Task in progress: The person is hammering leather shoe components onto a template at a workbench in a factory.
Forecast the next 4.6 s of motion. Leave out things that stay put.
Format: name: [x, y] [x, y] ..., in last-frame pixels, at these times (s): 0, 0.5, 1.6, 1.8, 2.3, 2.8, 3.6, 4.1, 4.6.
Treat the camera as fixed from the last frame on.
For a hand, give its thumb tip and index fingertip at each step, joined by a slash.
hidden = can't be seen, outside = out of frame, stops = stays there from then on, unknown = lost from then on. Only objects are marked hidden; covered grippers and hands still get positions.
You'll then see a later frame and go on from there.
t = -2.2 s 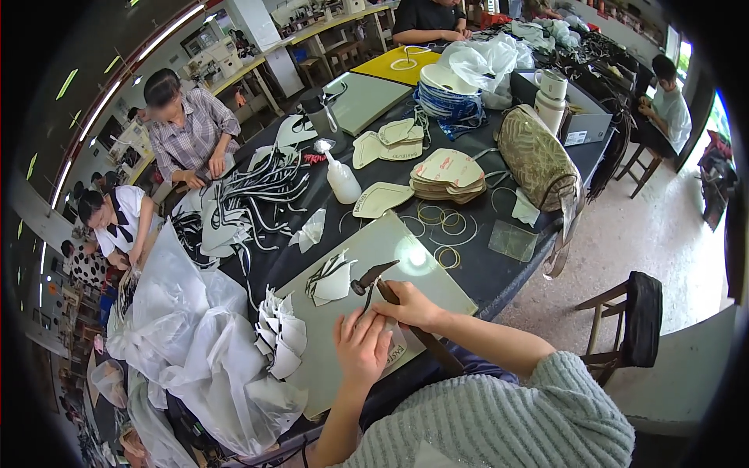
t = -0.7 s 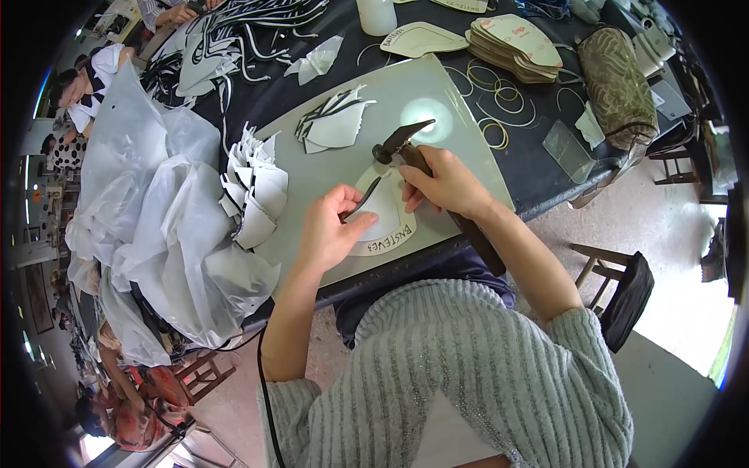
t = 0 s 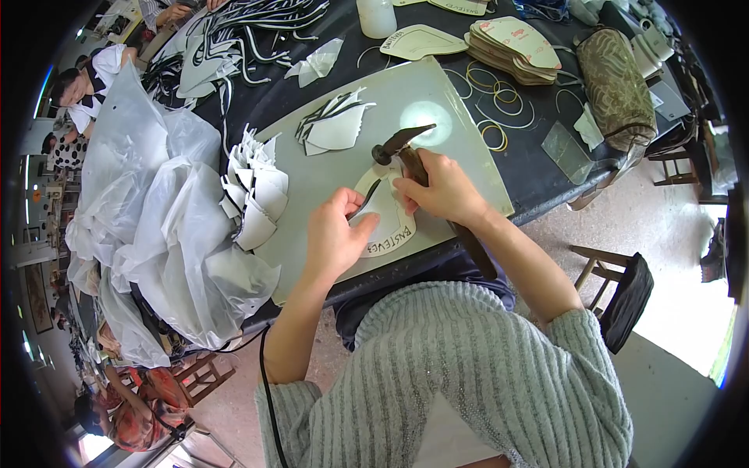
hammer with wooden handle: [426, 178] [409, 176] [434, 171] [431, 174] [426, 179] [422, 171] [422, 179] stops
white leather piece with black trim: [380, 213] [371, 218] [385, 217] [384, 219] [390, 221] stops
left hand: [375, 217]/[361, 206] [354, 219]/[345, 220] [400, 250]/[393, 216] [381, 212]/[370, 194] [381, 205]/[377, 198] [380, 208]/[384, 198] [379, 215]/[384, 201] [379, 216]/[383, 201] [376, 220]/[376, 203]
right hand: [397, 184]/[413, 178] [389, 199]/[410, 177] [424, 173]/[440, 175] [420, 184]/[440, 180] [415, 190]/[435, 182] [411, 179]/[435, 172] [412, 188]/[432, 174] [410, 194]/[430, 180] [412, 198]/[433, 181]

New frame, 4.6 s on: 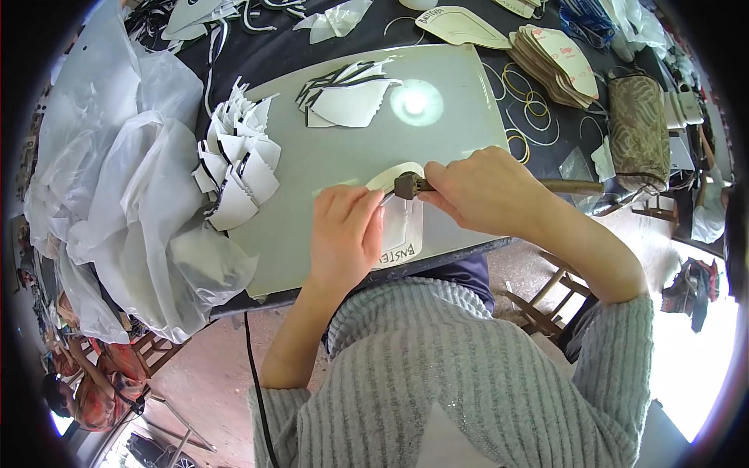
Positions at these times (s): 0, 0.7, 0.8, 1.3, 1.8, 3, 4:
hammer with wooden handle: [438, 186] [437, 188] [436, 190] [432, 197] [434, 196] [427, 211] [429, 229]
white leather piece with black trim: [393, 222] [396, 224] [394, 224] [396, 226] [391, 226] [399, 231] [393, 239]
left hand: [377, 214]/[383, 197] [377, 216]/[382, 198] [375, 217]/[378, 197] [377, 220]/[382, 205] [371, 220]/[373, 206] [375, 236]/[378, 221] [368, 246]/[373, 233]
right hand: [425, 200]/[451, 184] [424, 199]/[452, 187] [425, 203]/[452, 191] [422, 203]/[445, 192] [415, 206]/[445, 201] [420, 215]/[445, 210] [424, 239]/[442, 226]

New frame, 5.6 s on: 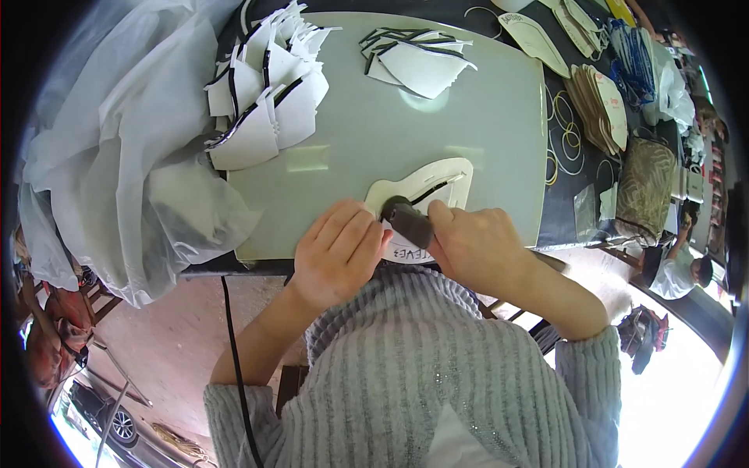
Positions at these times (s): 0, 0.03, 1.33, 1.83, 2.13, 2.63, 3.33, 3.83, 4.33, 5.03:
hammer with wooden handle: [431, 229] [430, 226] [516, 166] [450, 170] [457, 158] [463, 161] [490, 151] [472, 201] [486, 183] [487, 187]
white leather piece with black trim: [421, 213] [423, 211] [417, 200] [407, 187] [128, 76] [247, 161] stops
white leather piece with black trim: [424, 69] [424, 69] [424, 69] [424, 69] [424, 69] [425, 65] [493, 114] [397, 173] [417, 197] [418, 207]
left hand: [381, 234]/[374, 226] [381, 234]/[373, 227] [436, 218]/[407, 213] [402, 197]/[383, 201] [147, 115]/[146, 142] [423, 84]/[418, 54] [474, 142]/[480, 117] [380, 158]/[373, 160] [415, 198]/[402, 192] [407, 215]/[390, 205]
right hand: [423, 234]/[454, 224] [420, 236]/[450, 226] [504, 152]/[494, 168] [446, 144]/[431, 168] [455, 139]/[437, 167] [462, 141]/[450, 174] [482, 106]/[469, 122] [452, 190]/[452, 193] [466, 170]/[466, 176] [466, 176]/[472, 182]

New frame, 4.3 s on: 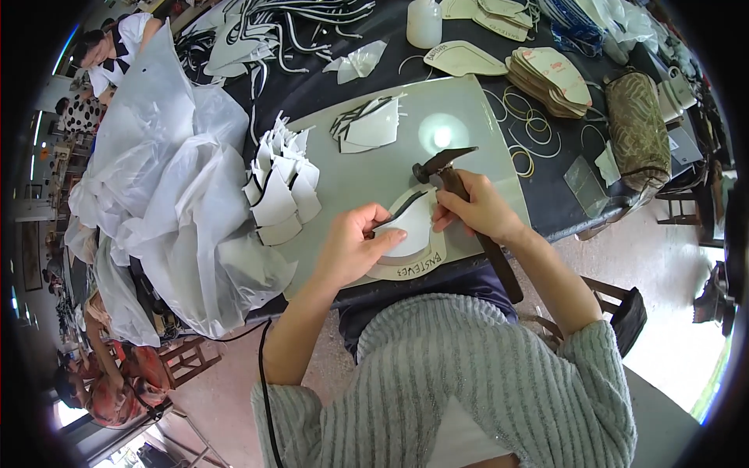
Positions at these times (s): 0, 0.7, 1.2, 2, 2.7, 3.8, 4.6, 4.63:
hammer with wooden handle: [462, 199] [463, 201] [443, 209] [446, 209] [456, 206] stops
white leather piece with black trim: [406, 228] [412, 236] [408, 240] [408, 233] [414, 231] [429, 238] [425, 242] [425, 243]
cream template with black lettering: [408, 240] [408, 240] [408, 240] [408, 240] [408, 240] [427, 235] [420, 238] [420, 239]
left hand: [402, 229]/[394, 228] [406, 245]/[392, 241] [391, 244]/[376, 243] [429, 296]/[420, 253] [435, 291]/[426, 249] [414, 226]/[416, 219] [409, 238]/[415, 218] [410, 239]/[415, 218]
right hand: [440, 194]/[445, 199] [440, 199]/[450, 202] [423, 230]/[441, 210] [427, 224]/[445, 209] [445, 221]/[469, 213] [447, 214]/[474, 207] stops

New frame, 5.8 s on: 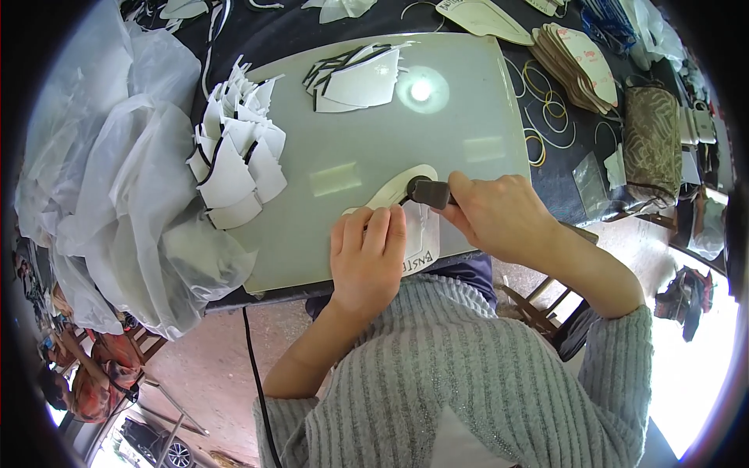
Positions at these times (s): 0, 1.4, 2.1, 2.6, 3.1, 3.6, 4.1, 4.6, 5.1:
hammer with wooden handle: [454, 199] [446, 210] [462, 222] [451, 213] [442, 229] [424, 213] [426, 218] [435, 220] [425, 233]
white leather piece with black trim: [412, 232] [410, 235] [409, 232] [407, 238] [410, 238] [395, 240] [400, 245] [402, 244] [397, 249]
left hand: [390, 229]/[398, 210] [389, 232]/[393, 216] [384, 233]/[389, 222] [377, 246]/[384, 231] [382, 249]/[388, 231] [371, 242]/[375, 228] [375, 251]/[377, 238] [372, 254]/[375, 240] [371, 254]/[369, 242]
right hand: [437, 210]/[468, 198] [430, 218]/[456, 211] [430, 223]/[452, 213] [435, 224]/[458, 215] [425, 234]/[454, 220] [407, 231]/[436, 214] [411, 233]/[436, 215] [424, 235]/[450, 213] [421, 246]/[435, 225]

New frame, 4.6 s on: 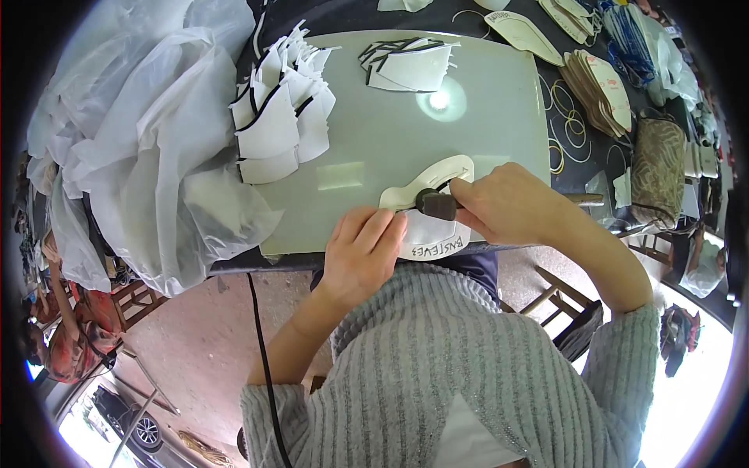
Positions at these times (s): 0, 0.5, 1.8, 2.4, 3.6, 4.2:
hammer with wooden handle: [463, 205] [452, 216] [517, 183] [515, 179] [491, 164] [511, 149]
white leather piece with black trim: [428, 225] [423, 229] [423, 217] [443, 201] hidden hidden
white leather piece with black trim: [415, 68] [415, 68] [415, 68] [415, 68] [411, 62] [436, 112]
left hand: [397, 231]/[404, 216] [395, 232]/[398, 218] [390, 209]/[382, 192] [452, 207]/[429, 213] [433, 91]/[419, 77] [449, 101]/[448, 96]
right hand: [452, 218]/[477, 201] [447, 229]/[462, 210] [487, 187]/[505, 185] [514, 151]/[496, 184] [483, 138]/[474, 160] [503, 116]/[487, 134]

